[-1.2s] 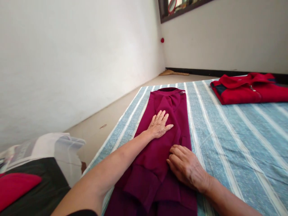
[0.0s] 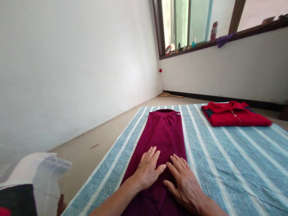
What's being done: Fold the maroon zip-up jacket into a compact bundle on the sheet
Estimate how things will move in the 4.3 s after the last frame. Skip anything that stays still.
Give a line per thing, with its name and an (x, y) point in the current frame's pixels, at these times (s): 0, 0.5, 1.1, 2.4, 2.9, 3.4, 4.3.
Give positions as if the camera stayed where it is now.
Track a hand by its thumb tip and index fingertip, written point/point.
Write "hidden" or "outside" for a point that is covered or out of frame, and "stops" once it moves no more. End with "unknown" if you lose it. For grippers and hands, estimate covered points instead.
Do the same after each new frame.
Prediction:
left hand: (164, 165)/(161, 151) (173, 138)/(167, 130) (172, 131)/(166, 125) (173, 131)/(166, 125) (173, 131)/(167, 126) (171, 140)/(164, 131) (165, 180)/(163, 162)
right hand: (167, 180)/(165, 164) (164, 180)/(165, 165) (163, 181)/(165, 165) (165, 180)/(166, 165) (165, 174)/(168, 158) (166, 175)/(170, 159) (169, 175)/(171, 160)

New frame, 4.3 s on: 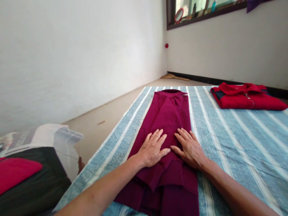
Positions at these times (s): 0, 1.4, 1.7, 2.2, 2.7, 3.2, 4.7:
left hand: (169, 149)/(167, 136) (143, 189)/(148, 172) (141, 189)/(146, 174) (142, 177)/(148, 170) (144, 163)/(148, 161) (144, 167)/(148, 162) (147, 183)/(148, 171)
right hand: (172, 146)/(174, 134) (175, 147)/(176, 136) (166, 177)/(163, 162) (164, 173)/(158, 167) (162, 163)/(160, 165) (162, 163)/(160, 164) (163, 170)/(161, 165)

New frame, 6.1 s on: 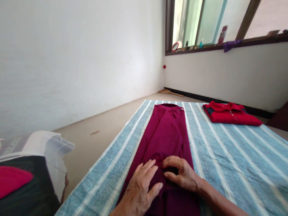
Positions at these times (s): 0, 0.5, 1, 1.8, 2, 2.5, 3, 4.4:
left hand: (159, 184)/(159, 168) (159, 184)/(160, 168) (159, 184)/(161, 168) (166, 151)/(168, 143) (168, 153)/(168, 143) (168, 151)/(168, 140) (172, 151)/(170, 138) unknown

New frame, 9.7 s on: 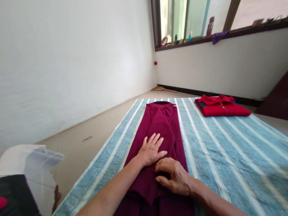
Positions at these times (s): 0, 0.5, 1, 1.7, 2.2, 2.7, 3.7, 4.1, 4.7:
right hand: (157, 181)/(155, 177) (156, 181)/(155, 177) (157, 181)/(155, 177) (156, 180)/(154, 177) (194, 183)/(176, 173) (188, 185)/(172, 177) (188, 183)/(175, 176) (178, 165)/(173, 166) (173, 163)/(174, 168)

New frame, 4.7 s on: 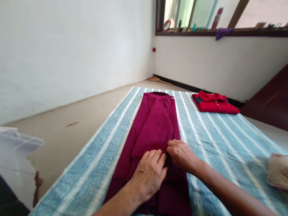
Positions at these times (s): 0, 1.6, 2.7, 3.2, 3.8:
left hand: (166, 168)/(166, 156) (163, 167)/(167, 160) (119, 160)/(138, 158) (120, 159)/(138, 157) (123, 154)/(140, 152)
right hand: (170, 152)/(170, 156) (162, 164)/(154, 163) (181, 174)/(167, 165) (175, 174)/(162, 164) (177, 180)/(160, 161)

